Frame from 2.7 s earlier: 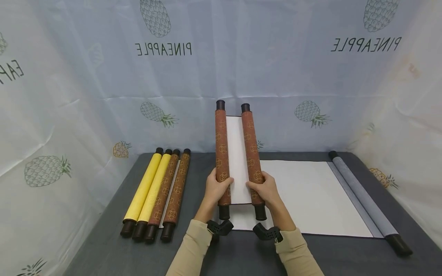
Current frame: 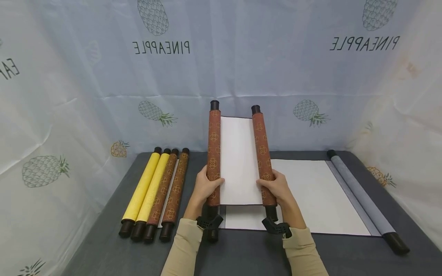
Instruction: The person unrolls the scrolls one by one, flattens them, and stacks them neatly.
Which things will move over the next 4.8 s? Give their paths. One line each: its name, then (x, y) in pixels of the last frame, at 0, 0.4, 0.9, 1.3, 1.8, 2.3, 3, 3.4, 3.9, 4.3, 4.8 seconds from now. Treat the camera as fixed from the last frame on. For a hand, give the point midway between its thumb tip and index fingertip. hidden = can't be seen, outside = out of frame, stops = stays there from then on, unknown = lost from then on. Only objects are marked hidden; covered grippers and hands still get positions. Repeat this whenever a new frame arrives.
left hand: (219, 173) (214, 170) (213, 169) (212, 168) (215, 167) (212, 168) (209, 168) (209, 170) (203, 169) stops
right hand: (261, 177) (262, 175) (270, 175) (269, 175) (266, 173) (271, 176) (276, 173) (280, 173) (285, 172) (280, 171) (284, 174)

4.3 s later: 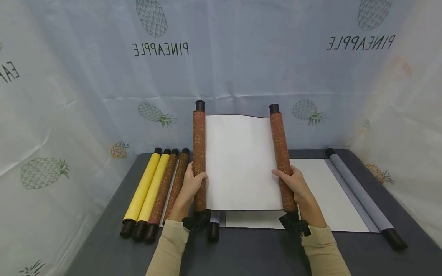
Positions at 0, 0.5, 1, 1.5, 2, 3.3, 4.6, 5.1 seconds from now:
left hand: (200, 168) (203, 169) (201, 168) (195, 171) (194, 169) (187, 167) (184, 164) (183, 164)
right hand: (279, 170) (283, 173) (286, 174) (289, 174) (293, 173) (297, 172) (305, 167) (304, 169)

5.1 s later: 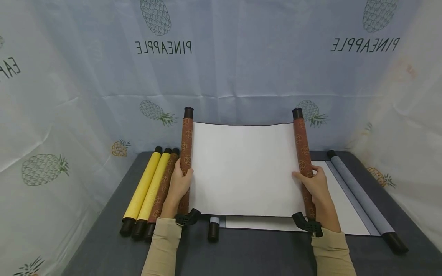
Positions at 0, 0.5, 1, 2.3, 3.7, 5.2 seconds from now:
left hand: (184, 163) (186, 167) (183, 167) (179, 164) (177, 166) (173, 165)
right hand: (306, 171) (307, 174) (309, 174) (321, 174) (326, 177) (331, 175)

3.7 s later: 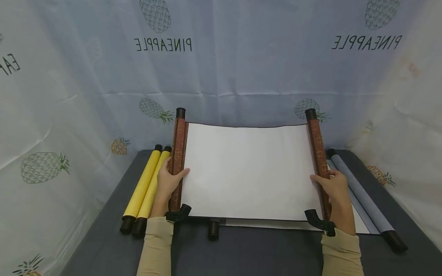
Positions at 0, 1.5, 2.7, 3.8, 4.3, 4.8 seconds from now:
brown patterned scroll: (249, 171) (250, 172) (257, 173) (264, 183) (265, 186) (268, 188)
left hand: (177, 164) (173, 163) (180, 166) (191, 174) (193, 176) (197, 179)
right hand: (325, 175) (331, 174) (343, 174) (346, 181) (345, 183) (349, 187)

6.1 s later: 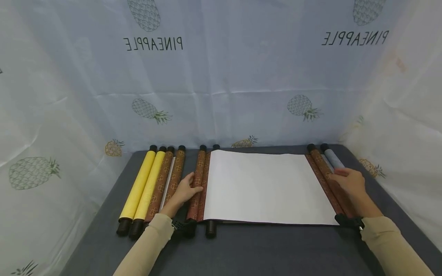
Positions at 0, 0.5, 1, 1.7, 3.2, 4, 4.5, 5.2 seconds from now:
brown patterned scroll: (165, 188) (165, 188) (165, 188) (165, 188) (176, 183) (197, 173) (217, 171) (235, 162)
left hand: (195, 181) (181, 179) (158, 186) (158, 190) (166, 188) (188, 182) (207, 183) (227, 177)
right hand: (335, 174) (288, 170) (240, 182) (177, 204) (182, 191) (207, 187) (227, 188) (240, 175)

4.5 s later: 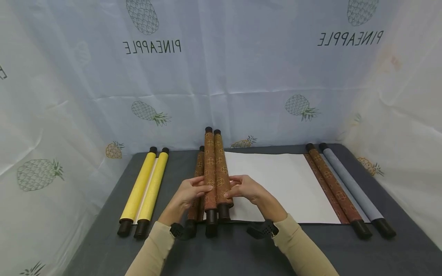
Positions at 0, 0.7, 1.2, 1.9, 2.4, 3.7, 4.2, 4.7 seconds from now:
brown patterned scroll: (216, 172) (233, 162) (236, 164) (236, 162) (235, 163) (236, 162) stops
left hand: (207, 183) (227, 177) (229, 177) (229, 175) (227, 174) (225, 173) (221, 172) (220, 171)
right hand: (226, 188) (239, 175) (241, 177) (245, 175) (244, 177) (248, 173) (252, 172) (255, 170)

